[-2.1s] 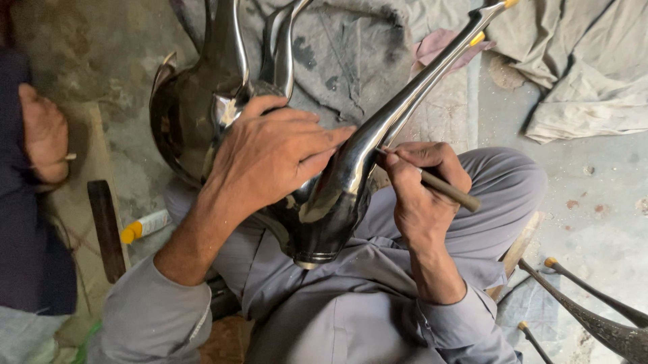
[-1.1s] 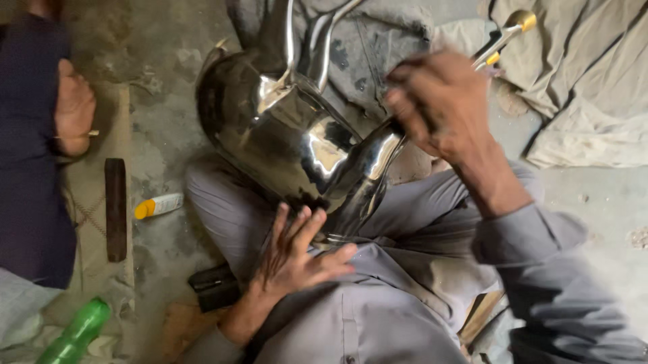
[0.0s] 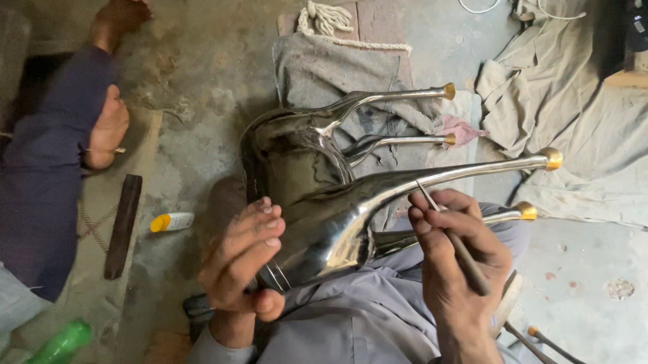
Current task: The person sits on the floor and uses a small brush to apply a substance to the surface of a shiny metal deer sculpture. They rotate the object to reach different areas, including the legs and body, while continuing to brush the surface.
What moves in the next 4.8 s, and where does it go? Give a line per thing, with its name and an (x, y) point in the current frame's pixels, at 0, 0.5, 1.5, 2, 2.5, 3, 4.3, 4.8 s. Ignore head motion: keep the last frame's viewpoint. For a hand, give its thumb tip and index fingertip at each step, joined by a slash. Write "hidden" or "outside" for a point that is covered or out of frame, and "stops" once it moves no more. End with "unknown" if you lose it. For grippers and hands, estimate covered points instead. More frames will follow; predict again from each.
thin brush tool with brown handle: (456, 243) (446, 235) (433, 236) (445, 236) (456, 250) (449, 270) (453, 248) (450, 280)
left hand: (261, 299)/(272, 239) (273, 301)/(282, 248) (265, 291)/(274, 239) (262, 279)/(275, 225) (264, 264)/(279, 211) (262, 254)/(276, 202) stops
right hand: (426, 227)/(432, 215) (416, 226)/(428, 216) (395, 234)/(404, 225) (404, 240)/(413, 231) (408, 248)/(421, 241) (404, 255)/(413, 252) (407, 242)/(416, 240) (399, 267)/(408, 257)

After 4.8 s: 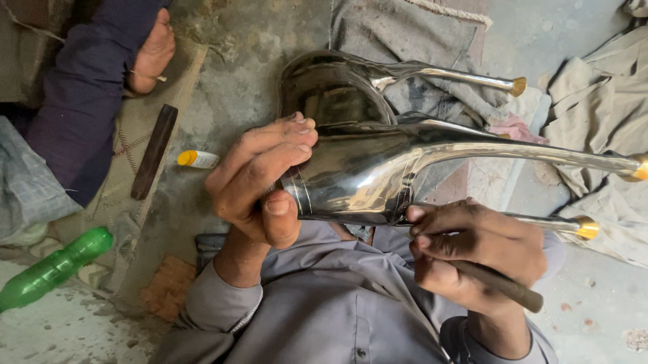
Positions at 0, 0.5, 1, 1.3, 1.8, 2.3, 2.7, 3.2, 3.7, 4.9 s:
shiny metal deer body with gold hooves: (344, 131) (346, 170) (368, 156) (364, 143) (390, 133) (381, 125) (370, 120) (360, 118) (357, 119) (355, 122)
thin brush tool with brown handle: (474, 269) (514, 216) (524, 143) (589, 159) (611, 117) (605, 107) (597, 102) (570, 111) (537, 126) (472, 166)
left hand: (277, 191)/(301, 143) (314, 296)/(323, 241) (405, 263)/(411, 240) (398, 206)/(398, 167) (419, 167)/(417, 140) (417, 158)/(415, 137) (413, 158)/(409, 134) (408, 156)/(404, 128) (406, 159)/(401, 127) (401, 165)/(400, 125)
right hand: (420, 243)/(431, 235) (474, 187)/(485, 186) (503, 120)/(509, 118) (571, 135)/(583, 130) (600, 91)/(603, 98) (594, 79)/(594, 87) (583, 78)/(580, 86) (553, 90)/(551, 101) (524, 103)/(520, 111) (454, 141)/(458, 151)

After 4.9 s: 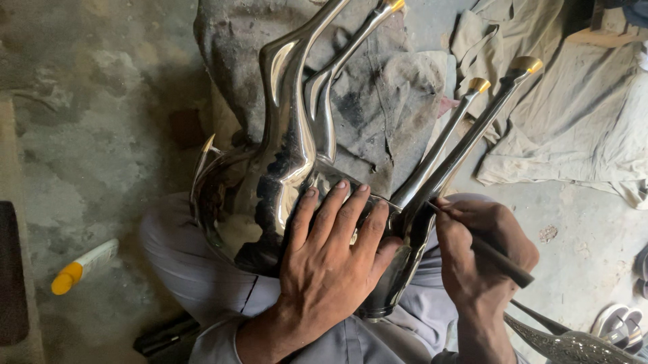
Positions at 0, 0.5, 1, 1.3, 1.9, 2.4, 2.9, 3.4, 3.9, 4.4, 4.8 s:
shiny metal deer body with gold hooves: (319, 207) (315, 206) (323, 207) (349, 211) (376, 226) (382, 233) (378, 238) (381, 240) (380, 239) (360, 229) (351, 226)
thin brush tool with brown handle: (481, 246) (454, 273) (470, 278) (525, 198) (519, 201) (501, 236) (494, 256) (491, 267) (526, 209) (533, 184) (527, 192)
left hand: (394, 248)/(380, 205) (403, 265)/(375, 195) (412, 276)/(382, 200) (427, 279)/(393, 211) (434, 279)/(402, 217) (435, 278)/(405, 222) (433, 279)/(401, 224) (432, 278)/(400, 225) (432, 279)/(401, 225) (429, 275)/(393, 218) (425, 276)/(388, 215)
right hand: (450, 215)/(453, 220) (425, 237)/(436, 245) (438, 247)/(441, 237) (504, 178)/(510, 176) (500, 180)/(502, 182) (479, 218)/(481, 220) (469, 244)/(476, 246) (462, 262)/(472, 264) (508, 192)/(508, 193) (513, 160)/(517, 163) (507, 168)/(509, 171)

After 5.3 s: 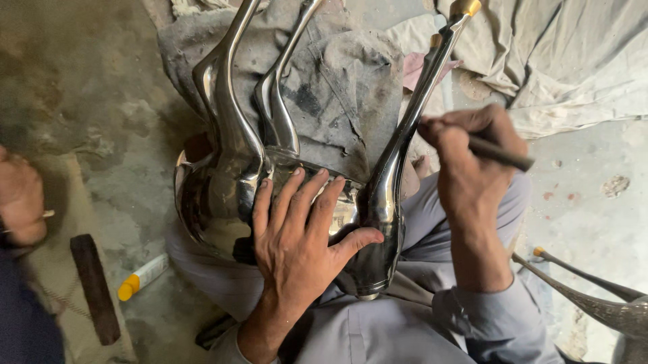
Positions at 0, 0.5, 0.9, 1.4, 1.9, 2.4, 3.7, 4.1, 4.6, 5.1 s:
shiny metal deer body with gold hooves: (292, 197) (286, 199) (297, 202) (334, 207) (337, 192) (338, 188) (331, 195) (327, 194) (325, 194) (344, 212)
thin brush tool with brown handle: (476, 145) (457, 176) (437, 170) (500, 74) (456, 57) (456, 44) (468, 102) (470, 122) (467, 156) (505, 222)
left hand: (381, 237)/(335, 183) (377, 238)/(334, 185) (168, 171)/(185, 144) (254, 228)/(208, 206) (312, 160)/(295, 136) (308, 155)/(290, 133) (286, 142)/(276, 128) (286, 141)/(274, 127) (286, 142)/(274, 128) (206, 104)/(194, 100)
right hand: (450, 124)/(454, 130) (428, 156)/(433, 161) (433, 150)/(418, 131) (500, 43)/(460, 34) (421, 56)/(422, 60) (413, 50)/(424, 56) (421, 110)/(442, 110) (425, 126)/(439, 131) (425, 158)/(433, 157) (509, 205)/(495, 171)

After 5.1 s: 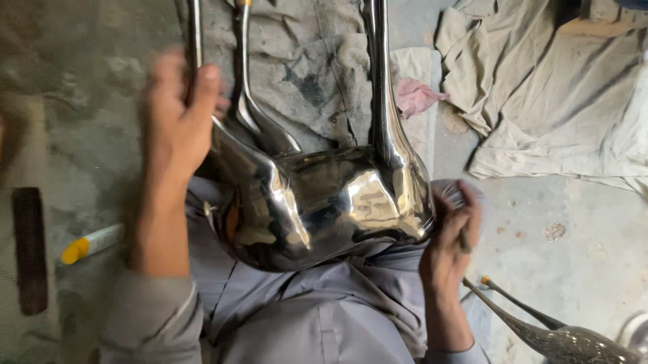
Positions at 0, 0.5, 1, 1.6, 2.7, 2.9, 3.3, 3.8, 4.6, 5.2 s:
shiny metal deer body with gold hooves: (324, 197) (373, 198) (368, 163) (367, 162) (361, 155) (361, 154) (358, 151) stops
thin brush tool with brown handle: (463, 233) (494, 141) (511, 100) (427, 128) (423, 127) (422, 132) (420, 147) (413, 171) (399, 205) (397, 210)
left hand: (214, 65)/(201, 60) (197, 216)/(210, 207) (242, 250)/(227, 260) (360, 104)/(356, 55) (357, 97)/(353, 54) (356, 95)/(353, 53) (357, 97)/(351, 52) (357, 95)/(348, 51) stops
right hand: (468, 215)/(460, 188) (496, 111)/(474, 115) (510, 68)/(490, 65) (402, 118)/(410, 114) (397, 119)/(402, 123) (396, 125)/(402, 129) (391, 140)/(396, 140) (385, 159)/(393, 159) (372, 187)/(380, 187) (362, 199)/(370, 196)

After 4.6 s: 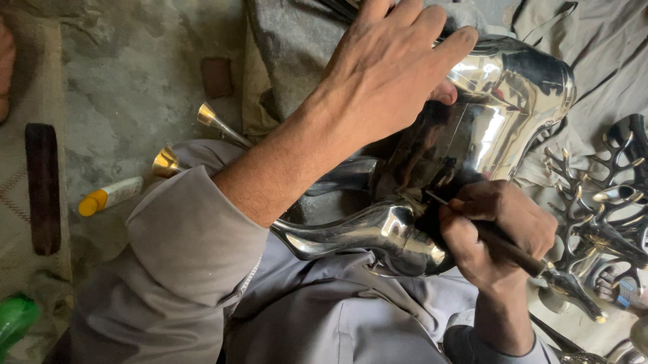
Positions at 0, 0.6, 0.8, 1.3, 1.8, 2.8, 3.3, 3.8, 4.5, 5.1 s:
shiny metal deer body with gold hooves: (446, 152) (445, 153) (443, 160) (449, 167) (449, 166) (444, 165) (443, 165) (442, 160) stops
thin brush tool with brown handle: (486, 235) (485, 242) (552, 170) (558, 132) (565, 126) (559, 129) (551, 144) (540, 170) (519, 206) (499, 238)
left hand: (460, 83)/(466, 30) (457, 85)/(466, 34) (462, 91)/(472, 33) (459, 95)/(473, 39) (462, 91)/(476, 36) (464, 92)/(472, 35) (461, 90)/(470, 35) (461, 85)/(472, 30) (448, 77)/(470, 33) (460, 88)/(469, 37)
right hand: (454, 207)/(463, 207) (441, 219)/(449, 215) (510, 157)/(506, 152) (519, 118)/(533, 113) (529, 117)/(537, 111) (520, 115)/(523, 115) (513, 128)/(510, 140) (501, 151)/(500, 160) (484, 187)/(487, 183) (461, 212)/(467, 212)

